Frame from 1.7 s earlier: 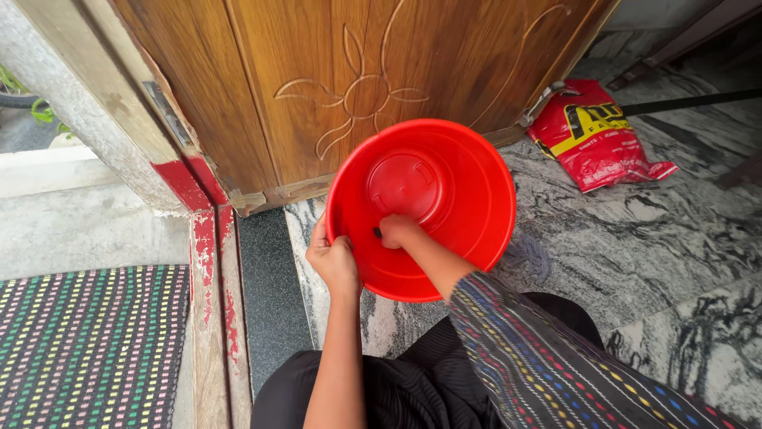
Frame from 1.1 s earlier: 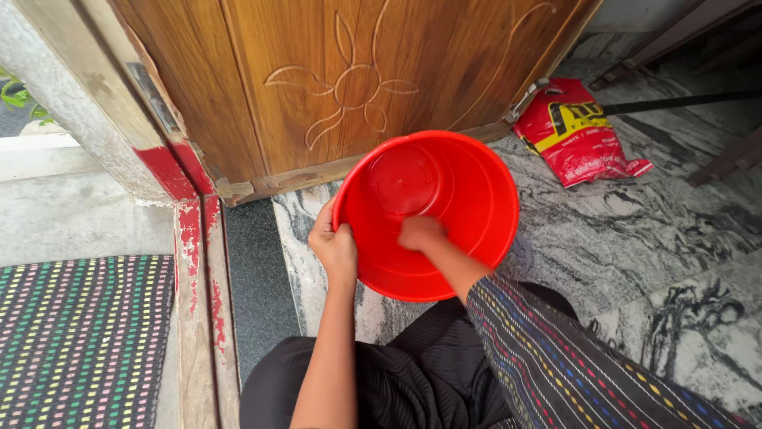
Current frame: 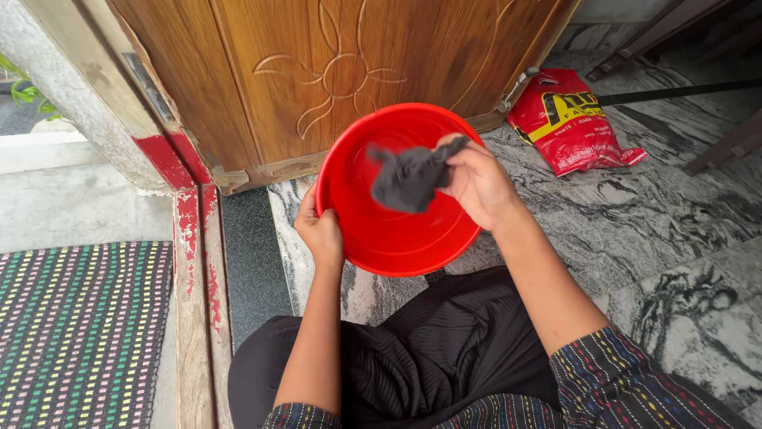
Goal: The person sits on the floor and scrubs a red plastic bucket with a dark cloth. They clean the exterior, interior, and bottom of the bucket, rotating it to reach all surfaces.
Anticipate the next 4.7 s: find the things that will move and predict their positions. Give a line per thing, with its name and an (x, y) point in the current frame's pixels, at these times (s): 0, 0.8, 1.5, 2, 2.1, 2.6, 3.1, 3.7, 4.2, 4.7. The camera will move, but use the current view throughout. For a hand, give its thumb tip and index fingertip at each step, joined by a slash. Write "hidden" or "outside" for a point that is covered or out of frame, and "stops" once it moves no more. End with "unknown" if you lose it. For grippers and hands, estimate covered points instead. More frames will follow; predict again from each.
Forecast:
red plastic bucket: (402, 193) (406, 187) (408, 198) (405, 192) (409, 195) (394, 197) (399, 199) (420, 211) (420, 218) (411, 212)
dark grey cloth: (411, 176) (410, 231) (387, 210) (394, 248) (419, 248) (356, 254) (384, 260) (452, 216) (396, 225) (384, 262)
left hand: (332, 213)/(324, 176) (330, 213)/(324, 176) (332, 217)/(326, 184) (333, 215)/(323, 180) (338, 213)/(327, 179) (330, 236)/(308, 194) (346, 234)/(315, 199) (345, 236)/(338, 192) (342, 237)/(335, 197) (336, 233)/(327, 195)
right hand: (452, 157)/(442, 152) (376, 237)/(384, 220) (364, 221)/(382, 226) (421, 284)/(387, 256) (433, 272)/(402, 258) (372, 287)/(344, 253) (405, 288)/(377, 267) (449, 266)/(445, 228) (368, 241)/(380, 223) (379, 292)/(377, 266)

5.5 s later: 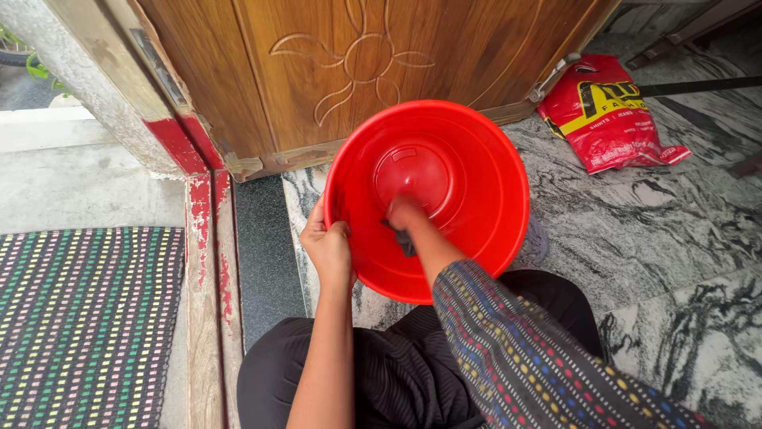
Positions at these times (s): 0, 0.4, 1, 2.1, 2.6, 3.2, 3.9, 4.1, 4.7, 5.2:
red plastic bucket: (426, 201) (430, 196) (429, 199) (439, 203) (430, 196) (440, 203) (436, 202) (442, 204) (439, 200) (444, 206)
dark grey cloth: (402, 240) (400, 179) (388, 176) (390, 175) (423, 166) (406, 209) (414, 199) (411, 158) (407, 184) (414, 209)
left hand: (345, 229)/(333, 186) (349, 228)/(337, 187) (346, 227)/(337, 188) (353, 223)/(343, 183) (348, 224)/(336, 186) (354, 222)/(346, 182) (351, 226)/(342, 187) (355, 225)/(347, 186) (354, 228)/(343, 189) (357, 225)/(352, 184)
right hand: (393, 215)/(395, 216) (417, 164)/(423, 154) (398, 171)/(405, 162) (384, 193)/(379, 178) (425, 167)/(434, 149) (406, 219)/(430, 192) (429, 193)/(436, 186) (403, 167)/(409, 144) (391, 195)/(389, 189) (383, 234)/(407, 224)

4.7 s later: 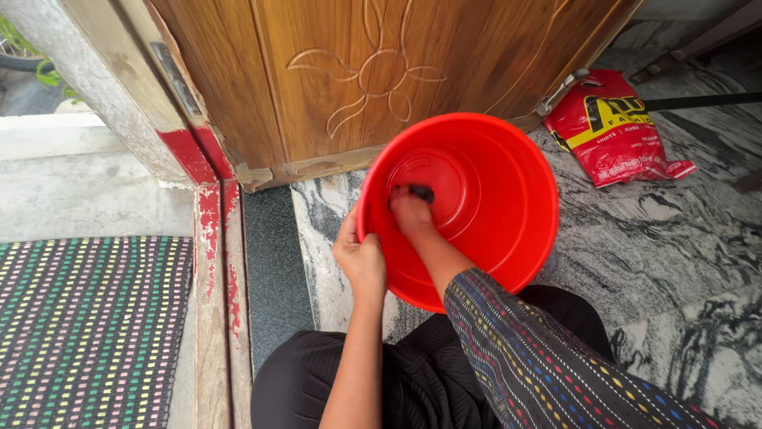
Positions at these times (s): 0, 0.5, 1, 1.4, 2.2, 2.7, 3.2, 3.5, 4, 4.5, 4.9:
red plastic bucket: (458, 212) (464, 218) (474, 226) (471, 224) (468, 212) (452, 216) (453, 209) (476, 209) (464, 211) (458, 200) (432, 209)
dark grey cloth: (419, 193) (426, 218) (447, 272) (403, 242) (407, 241) (427, 274) (432, 273) (423, 250) (444, 276) (495, 244) (529, 235)
left hand: (373, 237)/(363, 198) (376, 235)/(372, 193) (388, 233)/(386, 194) (390, 233)/(384, 198) (395, 235)/(376, 196) (376, 221)/(343, 182) (372, 225)/(352, 181) (407, 220)/(378, 180) (371, 210)/(381, 158) (450, 291)/(415, 276) (459, 272)/(435, 263)
right hand: (403, 204)/(400, 197) (395, 242)/(418, 233) (447, 252)/(457, 248) (395, 217)/(389, 222) (402, 284)/(395, 269) (452, 305)/(420, 284) (455, 310)/(425, 286) (423, 297)/(413, 269) (455, 318)/(443, 292) (509, 272)/(515, 254) (532, 227)/(533, 202)

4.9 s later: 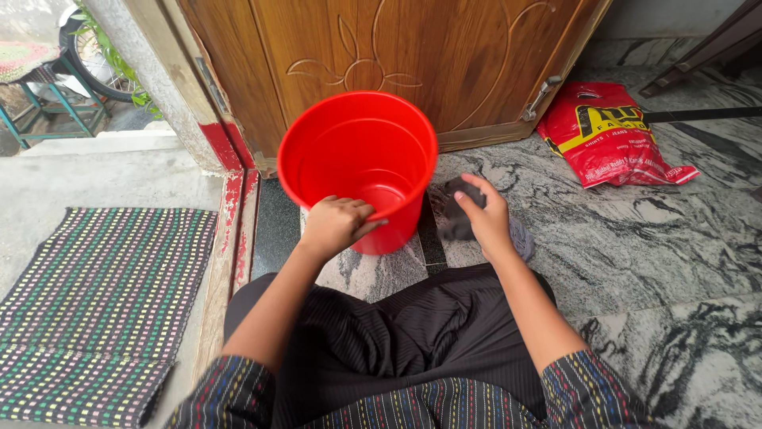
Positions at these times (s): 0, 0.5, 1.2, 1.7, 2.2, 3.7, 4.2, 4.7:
red plastic bucket: (360, 170) (389, 180) (406, 191) (402, 193) (401, 201) (393, 192) (400, 196) (406, 192)
dark grey cloth: (458, 204) (457, 186) (368, 171) (366, 179) (342, 155) (345, 147) (352, 173) (357, 165)
left hand: (382, 223)/(365, 217) (345, 189)/(350, 189) (317, 194)/(318, 189) (330, 158)/(328, 151) (332, 165)/(340, 154) (329, 169)/(345, 177) (333, 180)/(346, 196) (341, 195)/(346, 217)
right hand: (459, 196)/(461, 175) (463, 158)/(463, 136) (361, 195)/(372, 160) (368, 199)/(361, 180) (345, 171)/(343, 149) (348, 177)/(346, 160) (348, 157)/(349, 141) (351, 145)/(352, 131)

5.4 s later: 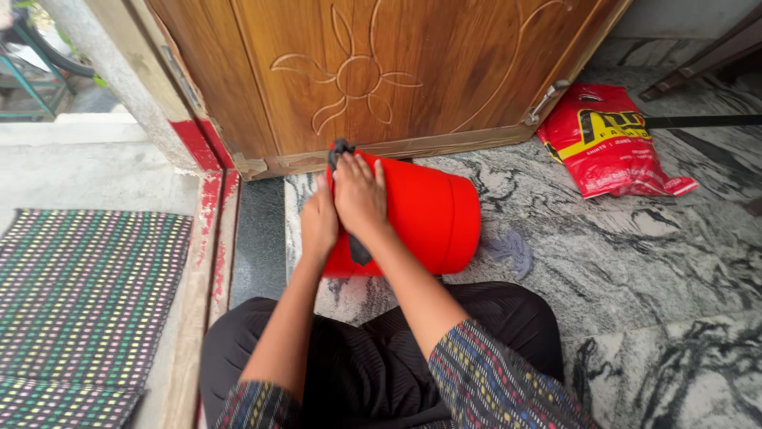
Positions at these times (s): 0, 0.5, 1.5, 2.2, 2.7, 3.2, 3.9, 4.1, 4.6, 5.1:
dark grey cloth: (343, 191) (340, 196) (353, 225) (356, 245) (361, 236) (360, 236) (355, 248) (369, 239) (364, 227) (371, 234)
left hand: (321, 179)/(337, 197) (325, 199)/(339, 216) (328, 175)/(341, 188) (330, 176)/(340, 194) (330, 177)/(342, 199) (330, 176)/(342, 195) (331, 179)/(344, 200) (332, 177)/(344, 198) (330, 178)/(343, 200) (333, 191)/(341, 216)
right hand: (338, 177)/(342, 156) (342, 217)/(345, 197) (352, 197)/(352, 190) (354, 204)/(356, 193) (349, 198)/(351, 195) (357, 199)/(352, 179) (349, 199)/(355, 193) (358, 198)/(358, 191) (363, 195)/(367, 171) (353, 173)/(346, 166)

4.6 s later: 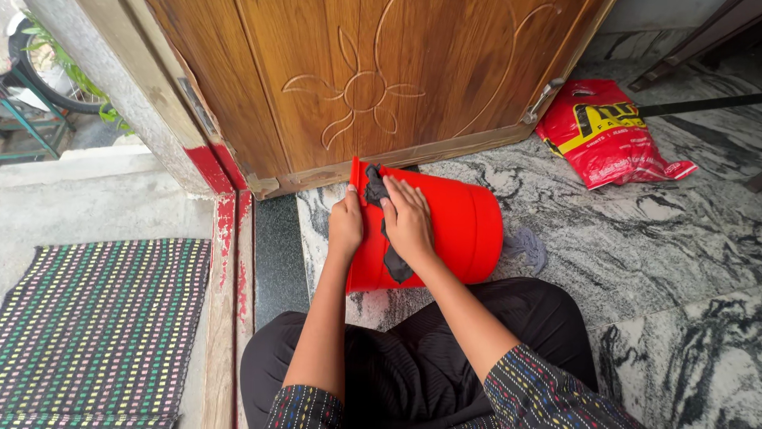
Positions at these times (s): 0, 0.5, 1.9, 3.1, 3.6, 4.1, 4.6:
red plastic bucket: (424, 228) (423, 232) (423, 225) (422, 213) stops
dark grey cloth: (388, 232) (393, 239) (382, 214) (381, 213) (374, 239) (374, 214) (473, 179)
left hand: (349, 187)/(361, 208) (353, 200)/(361, 224) (347, 207)/(356, 212) (357, 221)/(365, 233) (346, 170)/(357, 181) (344, 180)/(362, 197) (352, 183)/(364, 206)
right hand: (385, 201)/(387, 177) (371, 181)/(364, 175) (364, 159)/(363, 154) (360, 161)/(363, 158) (370, 198)/(363, 181) (376, 206)/(366, 192) (475, 198)/(473, 180)

